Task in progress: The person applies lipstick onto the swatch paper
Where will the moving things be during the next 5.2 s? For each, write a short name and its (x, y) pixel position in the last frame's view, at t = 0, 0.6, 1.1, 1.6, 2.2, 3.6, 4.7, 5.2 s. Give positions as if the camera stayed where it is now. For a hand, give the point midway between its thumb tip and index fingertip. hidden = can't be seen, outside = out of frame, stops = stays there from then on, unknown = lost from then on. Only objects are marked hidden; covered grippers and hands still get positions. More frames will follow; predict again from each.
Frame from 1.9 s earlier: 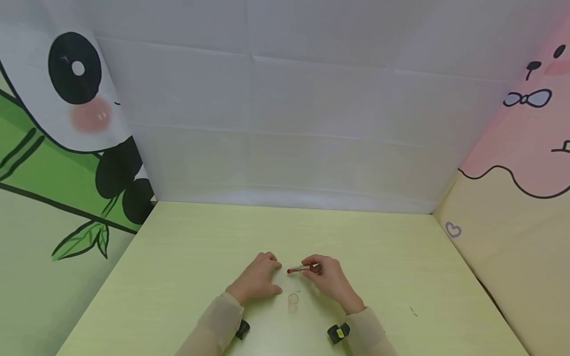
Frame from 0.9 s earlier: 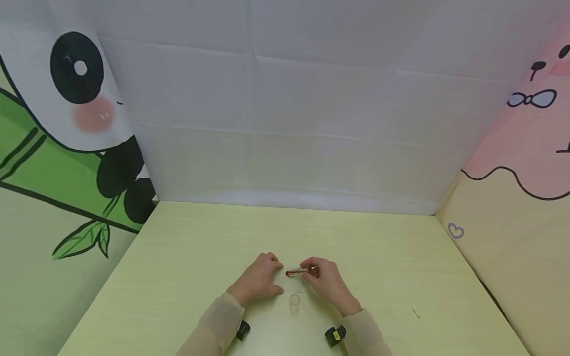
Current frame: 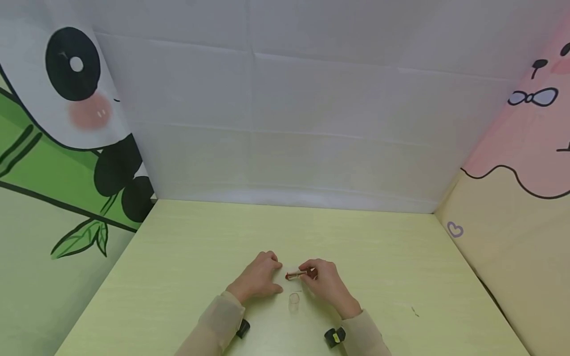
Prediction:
left hand: (274, 276) (274, 276) (275, 276) (274, 276) (274, 276) (279, 262) (289, 265) (287, 263)
right hand: (292, 272) (293, 275) (295, 275) (295, 274) (296, 273) (300, 264) (298, 263) (295, 264)

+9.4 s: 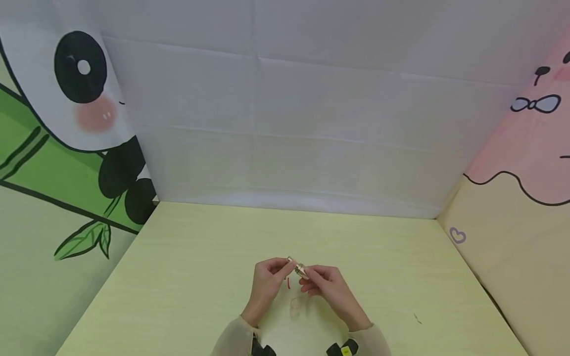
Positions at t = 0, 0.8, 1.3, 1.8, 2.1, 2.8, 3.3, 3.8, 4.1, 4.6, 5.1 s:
red lipstick in a metallic tube: (299, 268) (302, 266) (309, 261) (308, 263) (308, 266) stops
clear plastic lipstick cap: (295, 307) (295, 307) (295, 307) (295, 307) (295, 307) (295, 307) (292, 302) (289, 287) (285, 277) (284, 271) (286, 271)
left hand: (287, 262) (289, 262) (281, 259) (285, 278) (288, 292) (290, 306) (289, 300) (288, 283) (287, 277) (286, 271) (286, 270)
right hand: (294, 271) (296, 268) (304, 263) (305, 264) stops

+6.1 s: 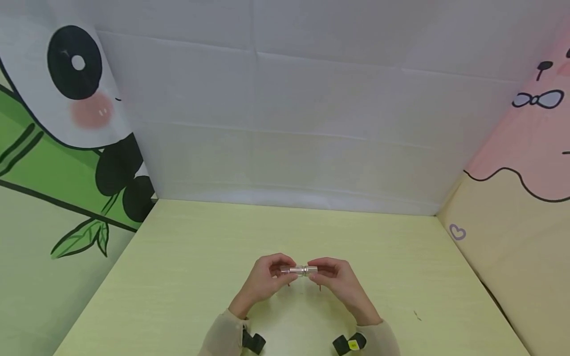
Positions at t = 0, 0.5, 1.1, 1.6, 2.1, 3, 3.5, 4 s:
red lipstick in a metallic tube: (304, 270) (303, 272) (303, 271) (302, 272) (302, 277) (304, 288) stops
clear plastic lipstick cap: (290, 271) (292, 272) (293, 271) (293, 272) (294, 273) (301, 285) (301, 289) (303, 289)
left hand: (289, 270) (289, 271) (290, 272) (290, 272) (292, 272) (299, 285) (298, 290) (299, 293)
right hand: (301, 268) (299, 269) (300, 269) (299, 271) (295, 278) (294, 294) (295, 298) (296, 300)

